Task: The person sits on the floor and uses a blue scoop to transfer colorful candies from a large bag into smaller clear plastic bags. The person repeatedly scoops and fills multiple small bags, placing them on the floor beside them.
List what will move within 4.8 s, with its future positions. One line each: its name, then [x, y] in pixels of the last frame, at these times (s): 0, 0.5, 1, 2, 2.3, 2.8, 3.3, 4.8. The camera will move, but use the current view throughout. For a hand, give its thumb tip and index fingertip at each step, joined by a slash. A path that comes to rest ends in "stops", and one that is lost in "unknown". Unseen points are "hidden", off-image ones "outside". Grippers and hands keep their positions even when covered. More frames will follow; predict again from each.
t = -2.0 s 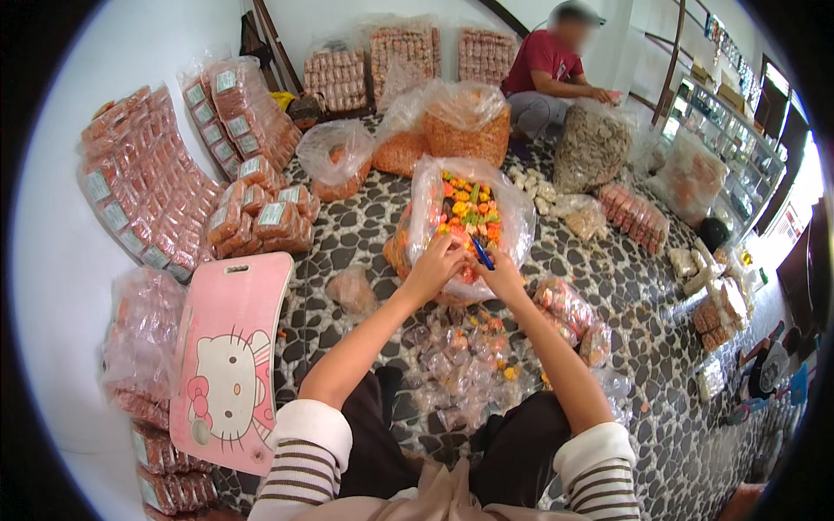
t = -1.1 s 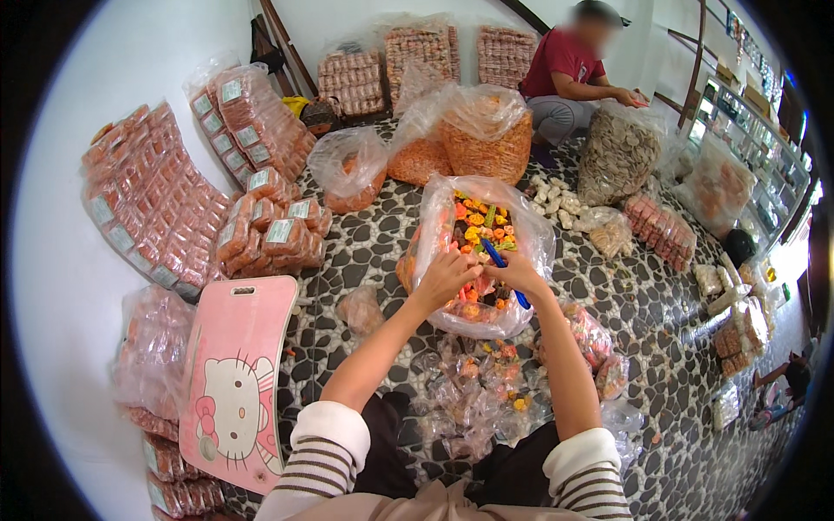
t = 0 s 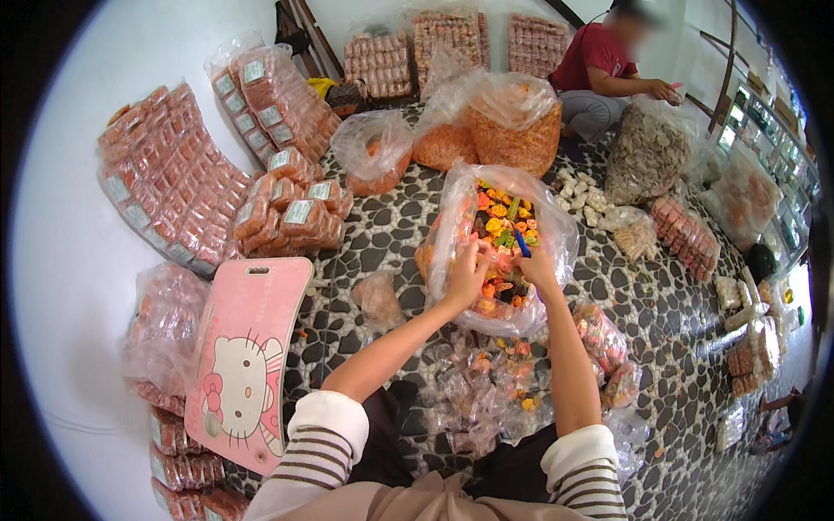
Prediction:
blue utility knife: [528, 255] [523, 252] [533, 255] [578, 393] [570, 398] [571, 329] [510, 297] [527, 301]
small clear packet of colorful snacks: [502, 267] [483, 259] [495, 253] hidden hidden hidden hidden hidden
small clear packet of colorful snacks: hidden hidden hidden [518, 374] [536, 392] [536, 327] [475, 278] [490, 281]
left hand: [491, 250]/[487, 250] [468, 244]/[475, 246] [467, 234]/[470, 240] [507, 403]/[521, 398] [532, 400]/[538, 389] [540, 326]/[539, 320] [464, 265]/[461, 265] [486, 277]/[483, 279]
right hand: [514, 254]/[516, 258] [496, 246]/[508, 241] [516, 241]/[518, 251] [572, 388]/[574, 387] [561, 395]/[567, 391] [553, 324]/[555, 325] [504, 298]/[516, 295] [507, 298]/[515, 296]

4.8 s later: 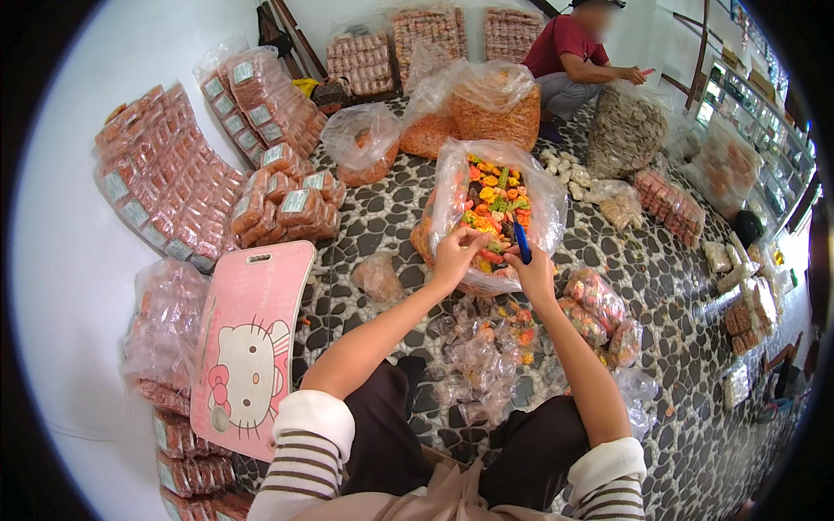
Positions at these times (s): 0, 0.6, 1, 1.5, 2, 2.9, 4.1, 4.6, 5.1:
blue utility knife: [526, 255] [504, 254] [497, 256] [509, 259] [514, 262] [532, 253] [524, 239] [527, 254] [528, 245]
small clear packet of colorful snacks: [489, 242] [470, 242] [464, 242] [457, 231] [482, 258] [503, 256] stops
left hand: [485, 235]/[482, 238] [467, 226]/[462, 228] [459, 221]/[457, 223] [439, 207]/[442, 214] [479, 236]/[479, 240] [495, 272]/[491, 263] [495, 243]/[487, 241] [487, 234]/[479, 230] [493, 236]/[485, 235]
right hand: [507, 253]/[514, 252] [495, 257]/[505, 253] [500, 265]/[499, 253] [506, 260]/[511, 257] [494, 262]/[503, 259] [520, 255]/[523, 253] [517, 237]/[523, 245] [517, 239]/[516, 242] [517, 245]/[522, 246]

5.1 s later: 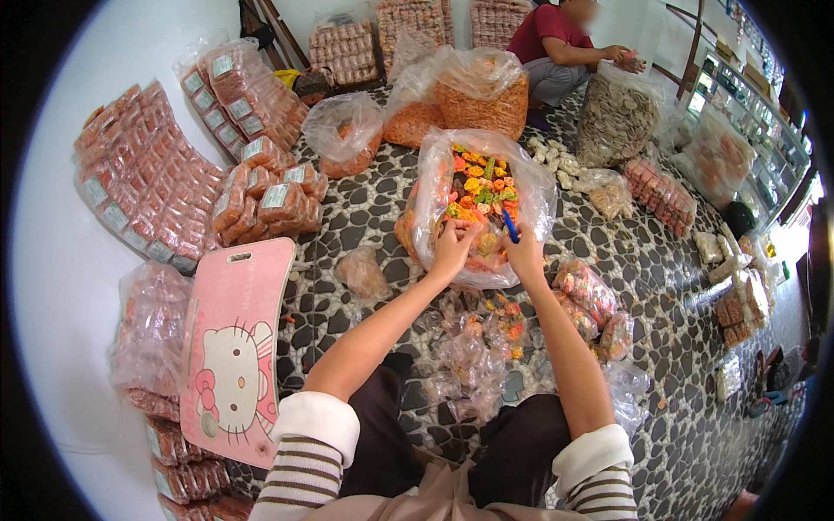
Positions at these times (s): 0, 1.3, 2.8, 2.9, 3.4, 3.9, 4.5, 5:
blue utility knife: [516, 238] [558, 345] [511, 253] [506, 253] [505, 270] [507, 257] [509, 258] [510, 248]
small clear packet of colorful snacks: hidden [510, 312] [463, 233] [461, 234] [435, 217] [471, 249] [480, 263] [481, 260]
left hand: [479, 230]/[470, 228] [511, 330]/[520, 318] [456, 219]/[452, 216] [454, 221]/[450, 219] [412, 199]/[414, 202] [461, 233]/[458, 229] [477, 269]/[479, 252] [466, 269]/[467, 257]
right hand: [505, 239]/[509, 240] [552, 341]/[553, 342] [505, 255]/[515, 252] [500, 253]/[509, 252] [497, 273]/[506, 265] [487, 252]/[495, 254] [494, 254]/[500, 252] [502, 248]/[511, 248]

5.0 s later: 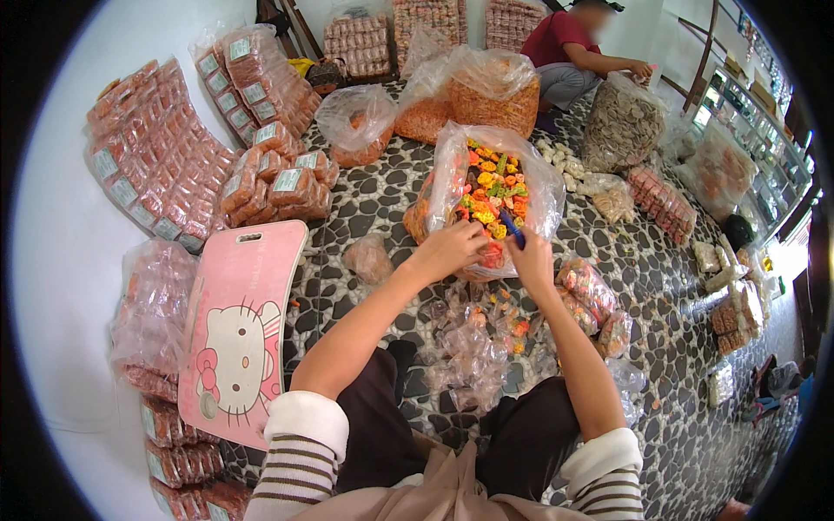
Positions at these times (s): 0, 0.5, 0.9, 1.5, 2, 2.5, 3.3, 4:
blue utility knife: [520, 240] [541, 235] [537, 231] [550, 247] [567, 325] [546, 348] [543, 236] [501, 252]
small clear packet of colorful snacks: [493, 249] [499, 226] [502, 225] [506, 231] hidden hidden hidden hidden
small clear packet of colorful snacks: [520, 327] [520, 327] [520, 327] [520, 327] [520, 327] [512, 328] [508, 219] [479, 215]
left hand: [479, 257]/[480, 244] [476, 207]/[472, 208] [483, 197]/[483, 209] [501, 230]/[504, 213] [500, 325]/[508, 317] [511, 341]/[514, 323] [511, 221]/[504, 216] [477, 214]/[468, 217]
right hand: [513, 239]/[520, 240] [526, 221]/[528, 228] [527, 212]/[526, 219] [535, 225]/[537, 232] [558, 323]/[561, 322] [540, 347]/[543, 346] [530, 234]/[543, 217] [494, 242]/[500, 238]

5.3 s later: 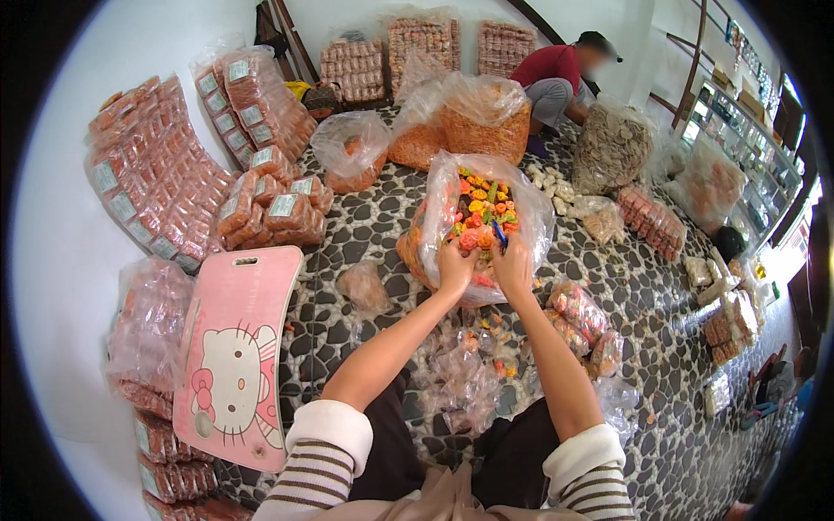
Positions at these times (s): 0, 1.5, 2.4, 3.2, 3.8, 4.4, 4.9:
blue utility knife: [504, 246] [512, 250] [529, 276] [555, 356] [560, 358] [523, 260] [496, 261]
small clear packet of colorful snacks: [504, 370] [504, 370] [504, 370] [504, 370] [526, 354] [491, 260] [476, 253]
left hand: [477, 250]/[468, 241] [483, 248]/[474, 227] [472, 247]/[475, 244] [497, 376]/[500, 376] [532, 351]/[524, 347] [487, 252]/[485, 250] [470, 231]/[466, 230]
right hand: [496, 242]/[506, 241] [496, 228]/[495, 229] [513, 258]/[513, 256] [552, 359]/[553, 352] [543, 352]/[548, 347] [516, 255]/[525, 252] [492, 267]/[502, 269]

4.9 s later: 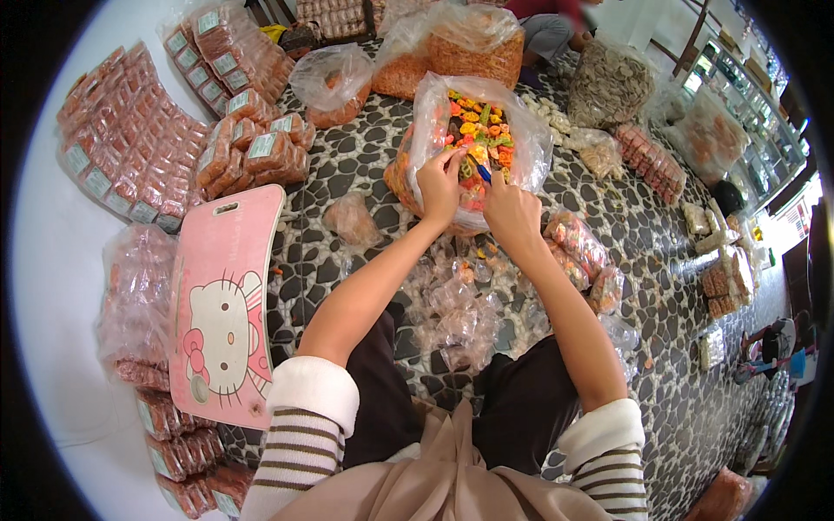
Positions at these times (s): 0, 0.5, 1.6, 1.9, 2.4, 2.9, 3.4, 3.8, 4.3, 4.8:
blue utility knife: [493, 184] [513, 196] [498, 165] [494, 166] [519, 175] [516, 175] [527, 178] [574, 238] [561, 285] [524, 295]
small clear packet of colorful snacks: [470, 175] [453, 162] [479, 174] [477, 178] [499, 178] [478, 169] [484, 165] [498, 273] hidden hidden
left hand: [462, 150]/[459, 150] [433, 149]/[433, 153] [477, 183]/[476, 168] [489, 191]/[477, 177] [491, 183]/[485, 180] [460, 155]/[459, 161] [474, 159]/[466, 148] [483, 264]/[495, 256] [466, 282]/[473, 274] [469, 288]/[464, 274]
right hand: [489, 190]/[499, 192] [504, 198]/[515, 201] [492, 165]/[498, 156] [487, 167]/[493, 161] [507, 169]/[515, 171] [495, 161]/[499, 166] [509, 159]/[508, 165] [565, 237]/[569, 236] [561, 287]/[560, 286] [524, 297]/[524, 295]

